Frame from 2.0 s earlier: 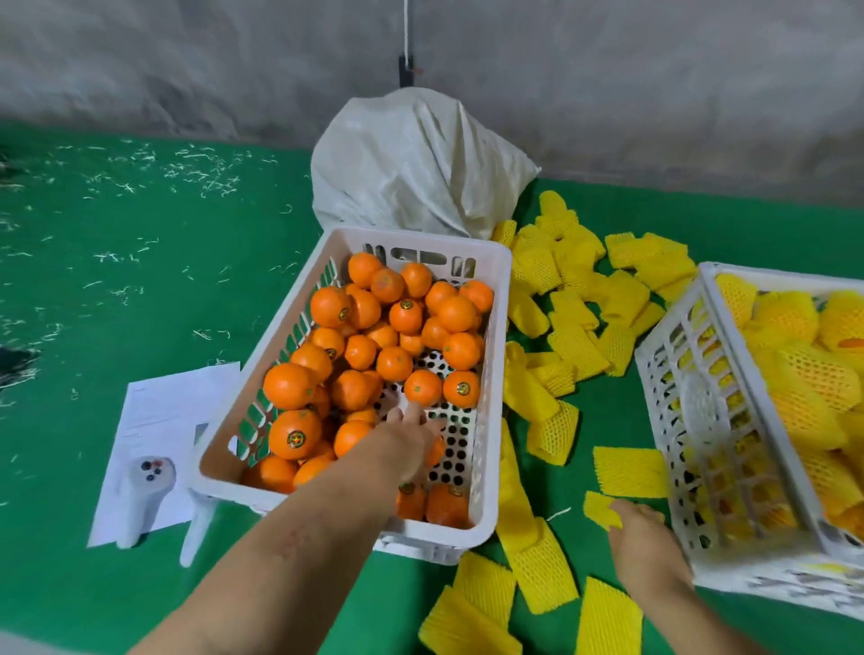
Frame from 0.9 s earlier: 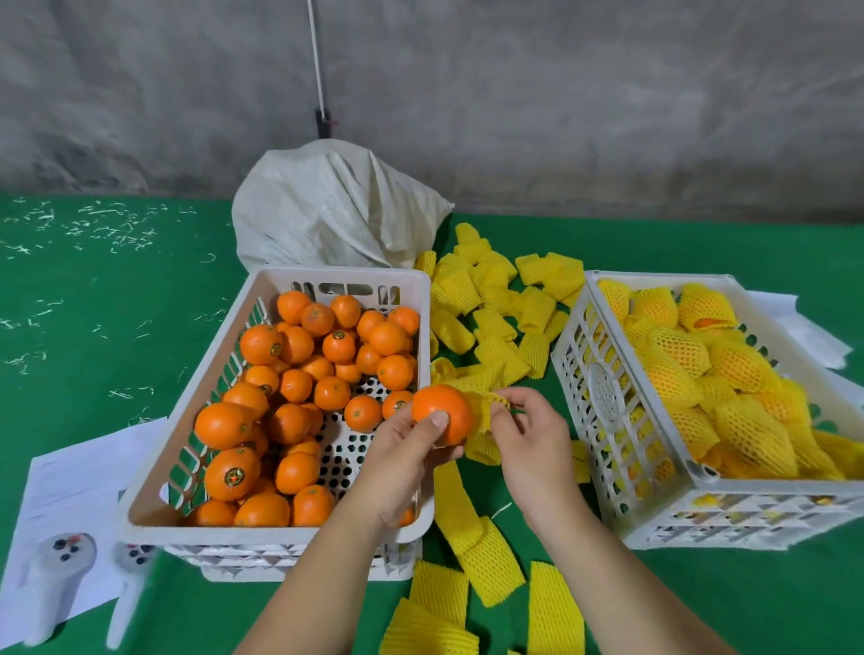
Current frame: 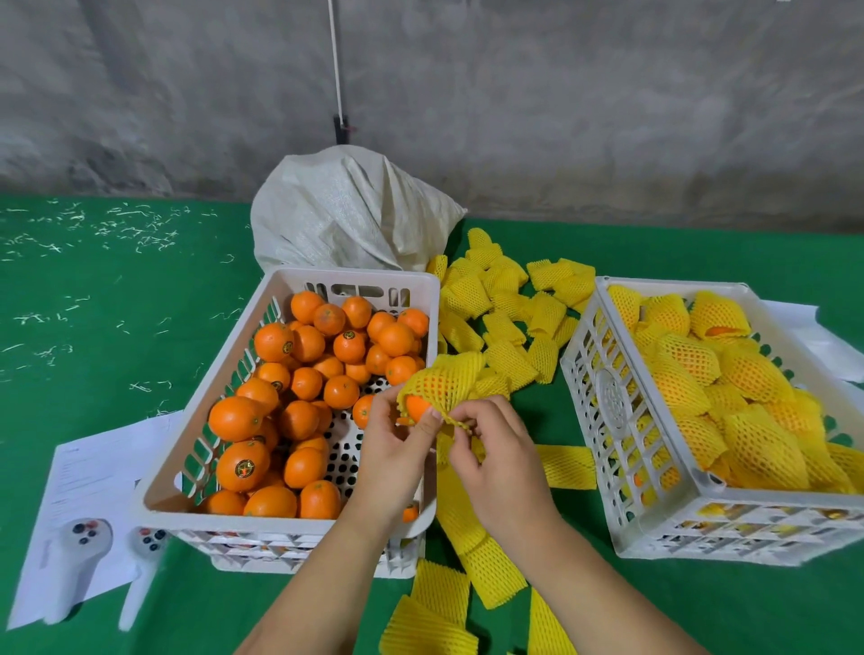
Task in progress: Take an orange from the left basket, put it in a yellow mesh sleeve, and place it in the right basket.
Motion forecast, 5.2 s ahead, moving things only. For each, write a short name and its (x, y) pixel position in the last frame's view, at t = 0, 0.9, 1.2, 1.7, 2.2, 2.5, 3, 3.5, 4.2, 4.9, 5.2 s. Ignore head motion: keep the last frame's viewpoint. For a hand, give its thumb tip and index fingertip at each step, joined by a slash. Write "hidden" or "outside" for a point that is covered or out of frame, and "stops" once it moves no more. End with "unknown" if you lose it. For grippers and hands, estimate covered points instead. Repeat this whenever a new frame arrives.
orange: (425, 401) (439, 407) (447, 402) (648, 384) (746, 450) (740, 452) (729, 454) stops
yellow mesh sleeve: (443, 382) (440, 398) (447, 400) (649, 381) (747, 443) (739, 446) (727, 450) stops
orange with sticker: (408, 406) (408, 406) (408, 406) (408, 406) (408, 406) (408, 406) (408, 406) (408, 406) (407, 431) (437, 423) (451, 432)
yellow mesh sleeve: (564, 467) (564, 467) (564, 467) (564, 467) (564, 467) (564, 467) (564, 467) (564, 467) (520, 471) (475, 392) (488, 406)
left hand: (440, 404)/(421, 385) (455, 424)/(418, 366) (463, 430)/(434, 363) (461, 437)/(462, 399) (441, 416)/(450, 399) (441, 417)/(451, 401) (410, 397)/(420, 391) (416, 439)/(421, 397) (400, 446)/(405, 403) (447, 427)/(449, 407) (465, 430)/(459, 413)
right hand: (457, 432)/(454, 416) (473, 442)/(477, 382) (421, 424)/(461, 369) (620, 408)/(669, 351) (657, 461)/(692, 413) (650, 450)/(691, 407) (523, 490)/(531, 442) (529, 481)/(549, 466) (519, 462)/(517, 473) (467, 398)/(468, 397) (480, 400)/(480, 395)

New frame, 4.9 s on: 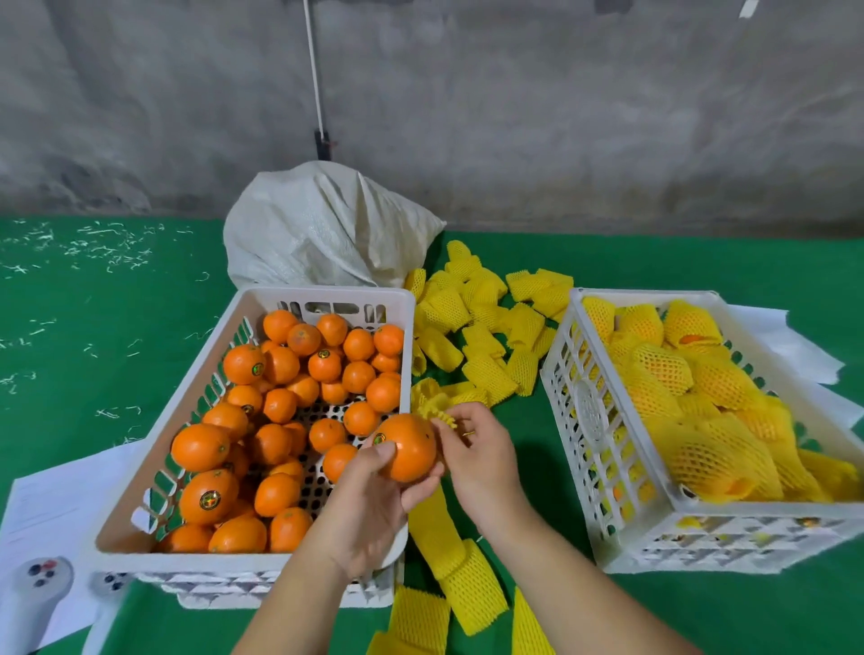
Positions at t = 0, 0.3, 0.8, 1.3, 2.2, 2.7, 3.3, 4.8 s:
orange with sticker: (405, 447) (419, 459) (389, 454) (411, 441) (420, 458) (428, 456) (499, 434) hidden
yellow mesh sleeve: (445, 412) (459, 426) (417, 410) (418, 413) (421, 440) (428, 445) (493, 430) hidden
left hand: (414, 453)/(421, 428) (432, 455)/(430, 434) (426, 461)/(387, 398) (431, 464)/(403, 413) (439, 483)/(406, 403) (444, 484)/(408, 407) (460, 478)/(454, 408) (398, 402)/(404, 388)
right hand: (438, 418)/(440, 418) (451, 420)/(451, 415) (425, 454)/(427, 442) (433, 478)/(424, 456) (450, 468)/(442, 420) (453, 479)/(459, 402) (470, 455)/(511, 396) (440, 475)/(433, 456)

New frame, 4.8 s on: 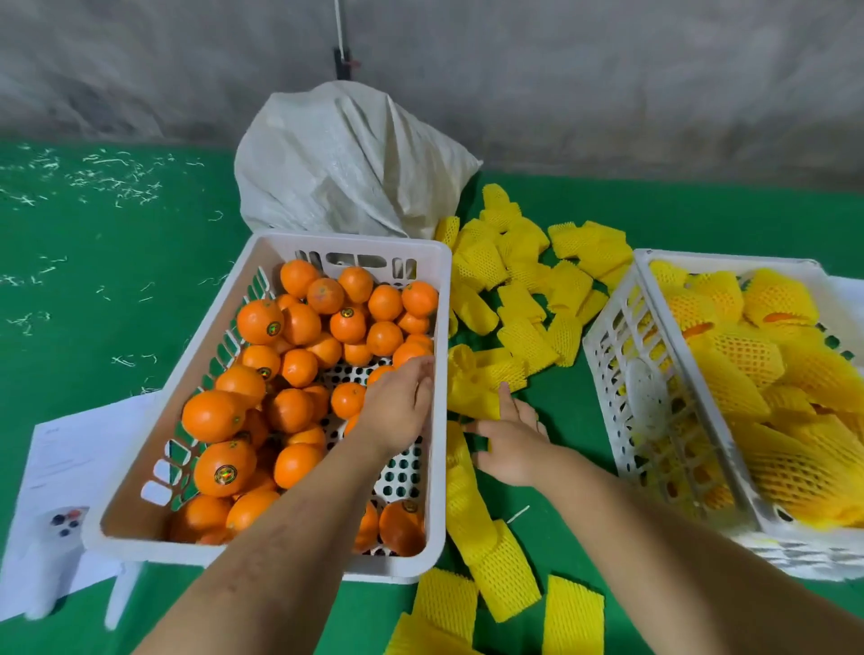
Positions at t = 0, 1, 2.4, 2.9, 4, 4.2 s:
orange: (412, 357) (432, 369) (481, 487) (513, 498) (472, 459) (469, 456)
yellow mesh sleeve: (477, 393) (484, 364) (517, 424) (540, 423) (470, 441) (471, 446)
left hand: (433, 375)/(439, 359) (444, 363)/(434, 342) (510, 481)/(462, 397) (538, 519)/(495, 434) (500, 476)/(463, 405) (482, 482)/(454, 408)
right hand: (473, 454)/(465, 431) (505, 377)/(491, 351) (521, 462)/(518, 445) (554, 466)/(547, 452) (526, 461)/(511, 414) (509, 498)/(496, 444)

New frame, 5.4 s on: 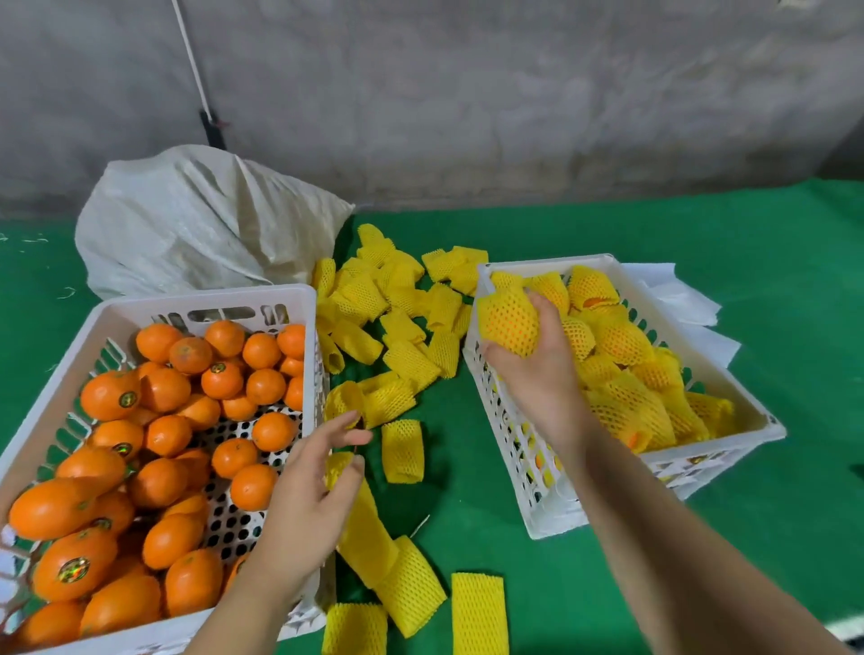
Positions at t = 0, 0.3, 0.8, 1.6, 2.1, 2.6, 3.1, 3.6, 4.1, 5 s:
yellow mesh sleeve: (509, 320) (557, 296) (546, 289) (501, 313) stops
orange: (254, 486) (254, 486) (254, 486) (254, 486) (254, 486) (254, 486) (254, 486) hidden hidden (317, 477)
yellow mesh sleeve: (366, 537) (366, 537) (366, 537) (366, 537) (366, 537) (366, 537) (366, 537) (372, 543) (372, 472) (372, 404)
white basket of sleeved oranges: (601, 392) (601, 392) (601, 392) (601, 392) (591, 384) (547, 394) (540, 399) stops
left hand: (356, 456)/(358, 415) (370, 469)/(376, 428) (366, 458)/(375, 435) (346, 424)/(351, 401) (341, 412)/(339, 381) (337, 418)/(341, 382) (335, 421)/(346, 391) (275, 474)/(279, 445) (241, 531)/(256, 464) (304, 481)/(334, 456)
right hand: (482, 341)/(524, 290) (535, 319)/(569, 289) (511, 324)/(532, 292) (438, 374)/(455, 318) (516, 352)/(517, 351) (437, 362)/(457, 355) (427, 379)/(442, 360) (330, 506)/(337, 475) (359, 496)/(368, 432) (353, 411)/(397, 391)

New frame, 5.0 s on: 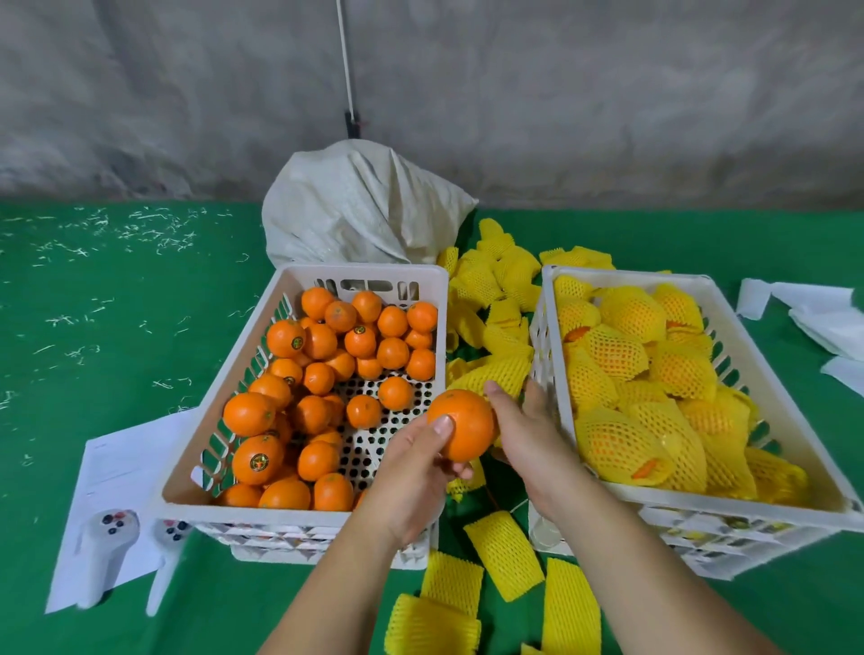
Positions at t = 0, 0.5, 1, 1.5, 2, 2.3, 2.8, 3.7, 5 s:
orange: (460, 424) (460, 430) (462, 436) (464, 438) (469, 430) (481, 434) (479, 430) (474, 423) (465, 418)
yellow mesh sleeve: (493, 381) (501, 393) (499, 389) (504, 390) (497, 395) (508, 384) (491, 375) (486, 386) (467, 404)
left hand: (459, 420)/(469, 413) (453, 427)/(461, 398) (453, 437)/(464, 411) (456, 438)/(473, 408) (485, 436)/(476, 393) (493, 451)/(476, 400) (507, 444)/(462, 400) (501, 441)/(471, 402) (481, 440)/(451, 386)
right hand: (488, 378)/(523, 370) (494, 415)/(485, 405) (492, 419)/(488, 416) (499, 418)/(497, 419) (495, 403)/(496, 377) (513, 396)/(501, 398) (518, 403)/(505, 405) (502, 422)/(493, 411) (515, 441)/(505, 421)

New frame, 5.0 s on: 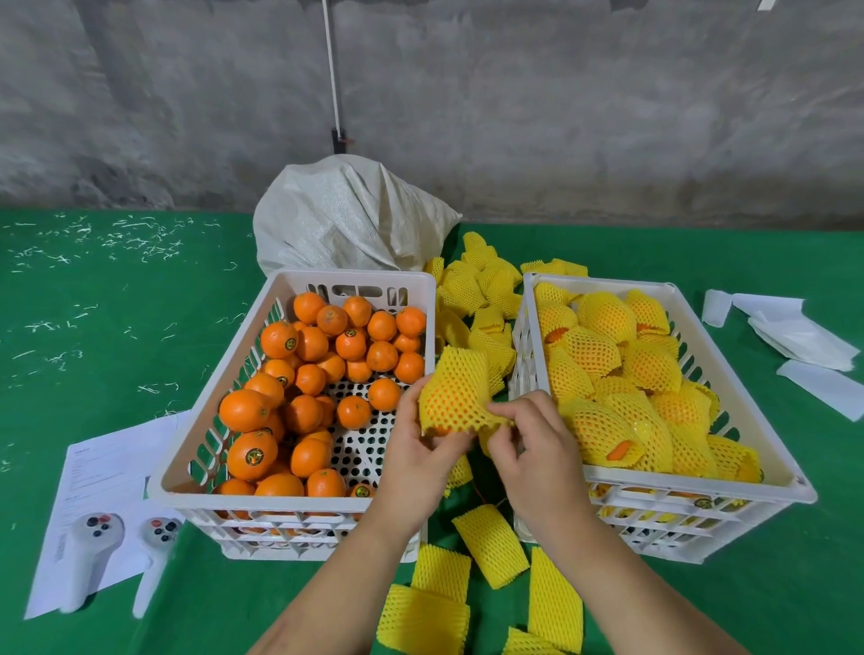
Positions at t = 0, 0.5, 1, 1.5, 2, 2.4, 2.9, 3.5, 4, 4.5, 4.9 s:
orange: (456, 404) (455, 397) (475, 412) (520, 395) (715, 412) (725, 422) (740, 436) stops
yellow mesh sleeve: (458, 392) (455, 389) (475, 408) (520, 393) (715, 409) (726, 420) (740, 433) stops
bunch of yellow mesh sleeves: (485, 596) (485, 596) (485, 596) (485, 596) (485, 596) (485, 596) (485, 596) (485, 596) (497, 606) (499, 513) (490, 421)
left hand: (471, 425)/(442, 377) (469, 430)/(438, 377) (480, 449)/(458, 387) (495, 448)/(488, 400) (481, 428)/(490, 407) (487, 437)/(498, 421) (483, 441)/(495, 427) (487, 517)/(490, 504) (458, 648)/(459, 586) (503, 505)/(502, 498) (492, 412)/(478, 393)
right hand: (502, 426)/(492, 407) (494, 427)/(489, 410) (445, 420)/(487, 368) (498, 386)/(543, 356) (688, 418)/(727, 384) (693, 435)/(739, 412) (628, 399)/(647, 358) (517, 492)/(495, 456) outside/(521, 591) (506, 509)/(500, 506) (509, 425)/(517, 409)

